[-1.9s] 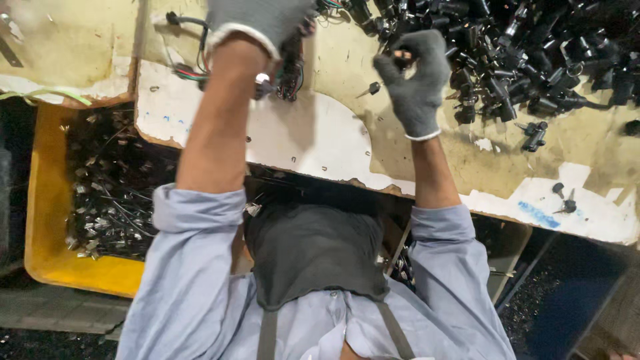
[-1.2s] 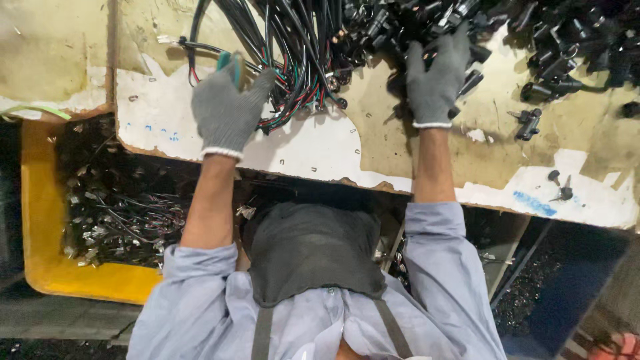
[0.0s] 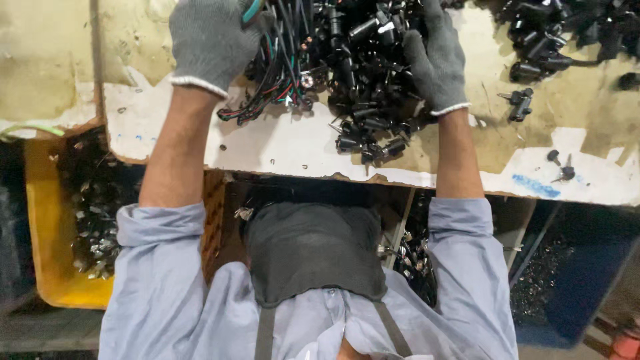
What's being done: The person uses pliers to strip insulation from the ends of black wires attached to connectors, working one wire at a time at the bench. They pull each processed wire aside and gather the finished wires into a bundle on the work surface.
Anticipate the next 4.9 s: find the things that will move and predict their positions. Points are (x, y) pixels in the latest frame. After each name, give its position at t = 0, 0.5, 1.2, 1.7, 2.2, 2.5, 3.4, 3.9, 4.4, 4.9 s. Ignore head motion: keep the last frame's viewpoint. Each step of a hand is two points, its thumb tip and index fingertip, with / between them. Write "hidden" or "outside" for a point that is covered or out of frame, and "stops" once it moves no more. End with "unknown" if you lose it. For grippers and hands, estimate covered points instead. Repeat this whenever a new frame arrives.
teal-handled pliers: (252, 10) (240, 120) (271, 151) (262, 140) (239, 146) (284, 173) (278, 145) (291, 148) (284, 129) (295, 171)
black cable with connector: hidden hidden (287, 113) (286, 112) (244, 95) (318, 139) hidden hidden hidden hidden
black ignition switch barrel: hidden hidden (348, 155) (344, 170) (324, 188) (318, 201) hidden hidden hidden hidden
black cable with connector: hidden hidden hidden hidden hidden hidden hidden (297, 105) (292, 104) (304, 134)
black ignition switch barrel: hidden hidden hidden hidden hidden hidden hidden (351, 147) (343, 173) (335, 199)
left hand: (270, 21)/(253, 4) (265, 129)/(255, 129) (275, 156)/(278, 142) (269, 154)/(262, 145) (270, 168)/(264, 169) (308, 195)/(303, 186) (290, 147)/(281, 135) (290, 157)/(291, 144) (300, 150)/(283, 143) (323, 193)/(318, 188)
right hand: (407, 31)/outside (315, 113)/(315, 92) (344, 157)/(347, 143) (325, 172)/(338, 152) (304, 193)/(319, 176) (298, 220)/(302, 179) (312, 228)/(319, 210) (347, 154)/(354, 137) (342, 200)/(342, 199) (315, 224)/(320, 180)

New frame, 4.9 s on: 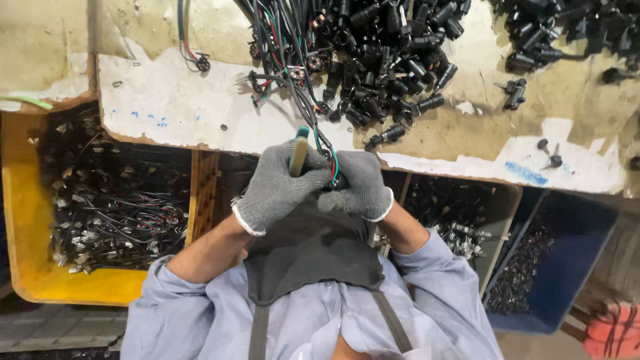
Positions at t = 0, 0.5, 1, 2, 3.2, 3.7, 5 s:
teal-handled pliers: (299, 152) (303, 214) (279, 143) (311, 58) (240, 99) (279, 124) (294, 136)
black cable with connector: (308, 115) (284, 145) (306, 124) hidden hidden hidden hidden
black ignition switch barrel: hidden hidden hidden hidden hidden (364, 63) (335, 168)
left hand: (327, 175)/(322, 170) (331, 223)/(325, 215) (288, 127)/(295, 147) (330, 72)/(302, 57) (251, 111)/(239, 114) (295, 138)/(280, 137) (328, 160)/(322, 161)
right hand: (318, 206)/(323, 163) (312, 209)/(308, 184) (335, 179)/(328, 175) (354, 120)/(370, 108) (285, 121)/(298, 121) (347, 62)/(359, 41) (318, 200)/(329, 153)

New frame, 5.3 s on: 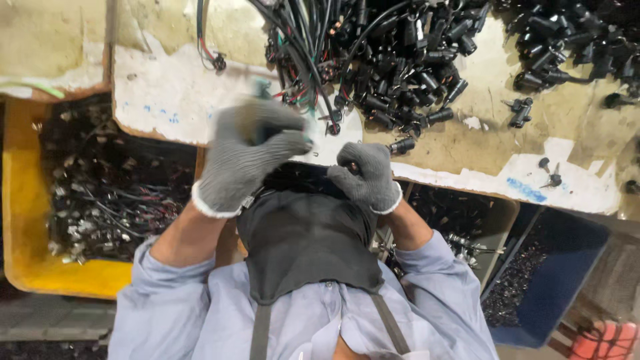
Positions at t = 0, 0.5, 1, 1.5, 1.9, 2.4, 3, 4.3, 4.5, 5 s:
teal-handled pliers: (255, 110) (298, 153) (310, 157) (177, 158) (273, 281) (339, 108) (283, 133) (300, 160) (312, 161) (310, 157)
black cable with connector: hidden (315, 105) (310, 109) (237, 144) (309, 160) hidden hidden hidden hidden hidden
black ignition switch barrel: (353, 167) (339, 182) (339, 191) (326, 197) hidden hidden hidden hidden hidden hidden
black cable with connector: hidden hidden hidden hidden hidden hidden (301, 97) (329, 104) (334, 103) (336, 114)
black ignition switch barrel: hidden hidden hidden hidden hidden hidden (404, 112) (335, 180) stops
left hand: (314, 146)/(311, 135) (333, 172)/(327, 175) (335, 184)/(322, 186) (213, 142)/(249, 164) (314, 300)/(318, 285) (349, 123)/(324, 121) (293, 138)/(288, 122) (322, 175)/(328, 148) (333, 172)/(342, 144) (327, 180)/(337, 161)
right hand: (324, 174)/(338, 163) (318, 211)/(331, 169) (317, 205)/(334, 179) (311, 201)/(325, 186) (294, 222)/(300, 206) (309, 199)/(303, 186) (397, 114)/(404, 100) (317, 203)/(333, 173) (314, 199)/(327, 167) (314, 200)/(334, 178)

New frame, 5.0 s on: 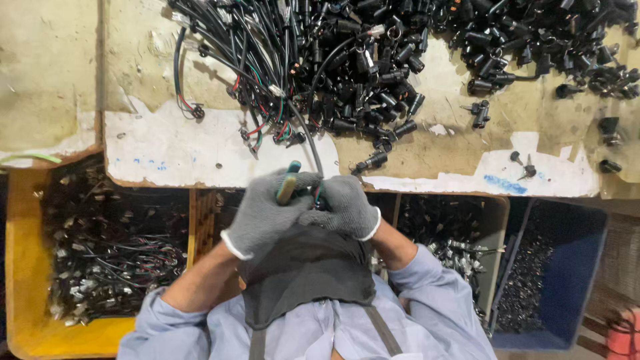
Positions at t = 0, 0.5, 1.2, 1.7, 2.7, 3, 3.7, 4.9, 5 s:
teal-handled pliers: (289, 182) (315, 309) (249, 157) (260, 132) (287, 175) (292, 189) (292, 165) (271, 147) (271, 146)
black cable with connector: (309, 140) (273, 185) hidden hidden hidden hidden hidden hidden hidden
black cable with connector: hidden hidden (255, 126) (274, 144) (315, 139) (311, 137) hidden hidden hidden
black ignition switch barrel: hidden hidden hidden (383, 145) (322, 200) hidden hidden hidden hidden
left hand: (308, 201)/(315, 182) (344, 303)/(343, 287) (261, 159)/(258, 148) (260, 149)/(258, 134) (311, 193)/(316, 178) (312, 196)/(315, 180) (316, 194)/(304, 176) (274, 157)/(272, 154) (283, 164)/(274, 158)
right hand: (302, 222)/(319, 200) (303, 250)/(302, 232) (333, 138)/(340, 121) (395, 147)/(374, 135) (304, 221)/(305, 179) (302, 216)/(300, 185) (312, 244)/(315, 228) (333, 122)/(339, 109) (334, 120)/(341, 108)

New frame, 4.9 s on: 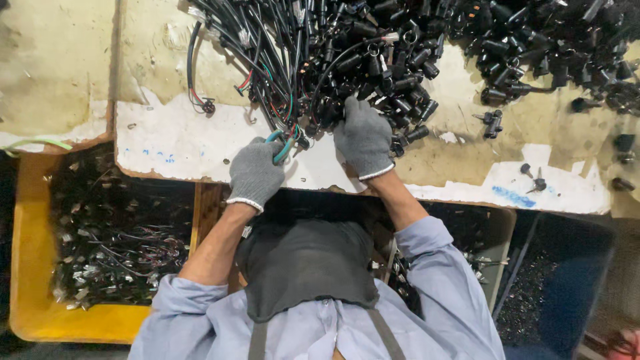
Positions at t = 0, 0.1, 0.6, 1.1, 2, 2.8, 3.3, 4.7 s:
teal-handled pliers: (279, 145) (279, 144) (229, 154) (284, 188) (219, 197) (283, 138) (273, 147) (319, 340)
black cable with connector: (266, 110) (266, 110) (252, 117) (289, 151) (296, 151) (274, 219) (274, 219) hidden
black ignition switch barrel: hidden hidden (383, 119) (326, 205) (319, 218) hidden hidden hidden
black cable with connector: hidden hidden hidden hidden hidden (293, 106) (288, 118) (273, 168)
black ignition switch barrel: hidden hidden hidden hidden hidden hidden (381, 134) (285, 235)
left hand: (282, 155)/(279, 153) (290, 162)/(282, 156) (259, 168)/(260, 151) (305, 209)/(302, 188) (267, 215)/(264, 204) (296, 151)/(282, 137) (286, 167)/(280, 154) (322, 299)/(327, 286)
right hand: (343, 123)/(350, 111) (344, 121)/(351, 110) (381, 113)/(388, 107) (312, 219)/(310, 185) (299, 237)/(308, 211) (318, 158)/(328, 147) (365, 133)/(374, 126) (285, 246)/(301, 232)

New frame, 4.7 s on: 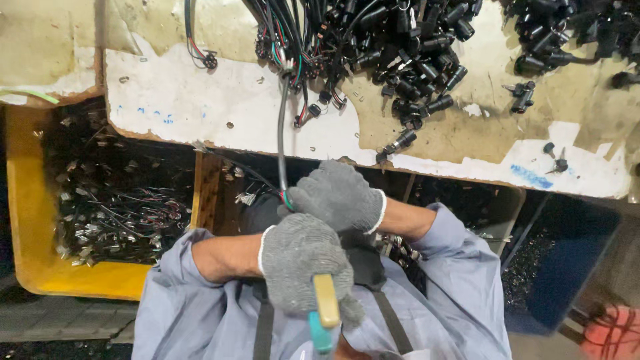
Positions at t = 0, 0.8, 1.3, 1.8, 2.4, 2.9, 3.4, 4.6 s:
teal-handled pliers: (323, 312) (301, 107) (263, 109) (211, 131) (204, 156) (291, 152) (303, 163) (285, 130)
black cable with connector: hidden hidden (258, 62) (267, 92) (324, 125) (336, 117) (334, 122) hidden
black ignition switch barrel: (403, 141) (403, 141) (424, 135) (324, 183) (332, 189) (335, 182) (334, 187) hidden
left hand: (327, 272)/(333, 260) (314, 118)/(297, 110) (275, 123)/(270, 106) (260, 159)/(257, 137) (279, 169)/(276, 152) (317, 180)/(315, 167) (327, 187)/(322, 179) (296, 140)/(283, 140)
right hand: (292, 218)/(308, 204) (319, 211)/(309, 192) (400, 129)/(418, 122) (290, 187)/(302, 170) (306, 204)/(323, 183) (318, 207)/(334, 179) (318, 208)/(326, 180) (381, 111)/(387, 98)

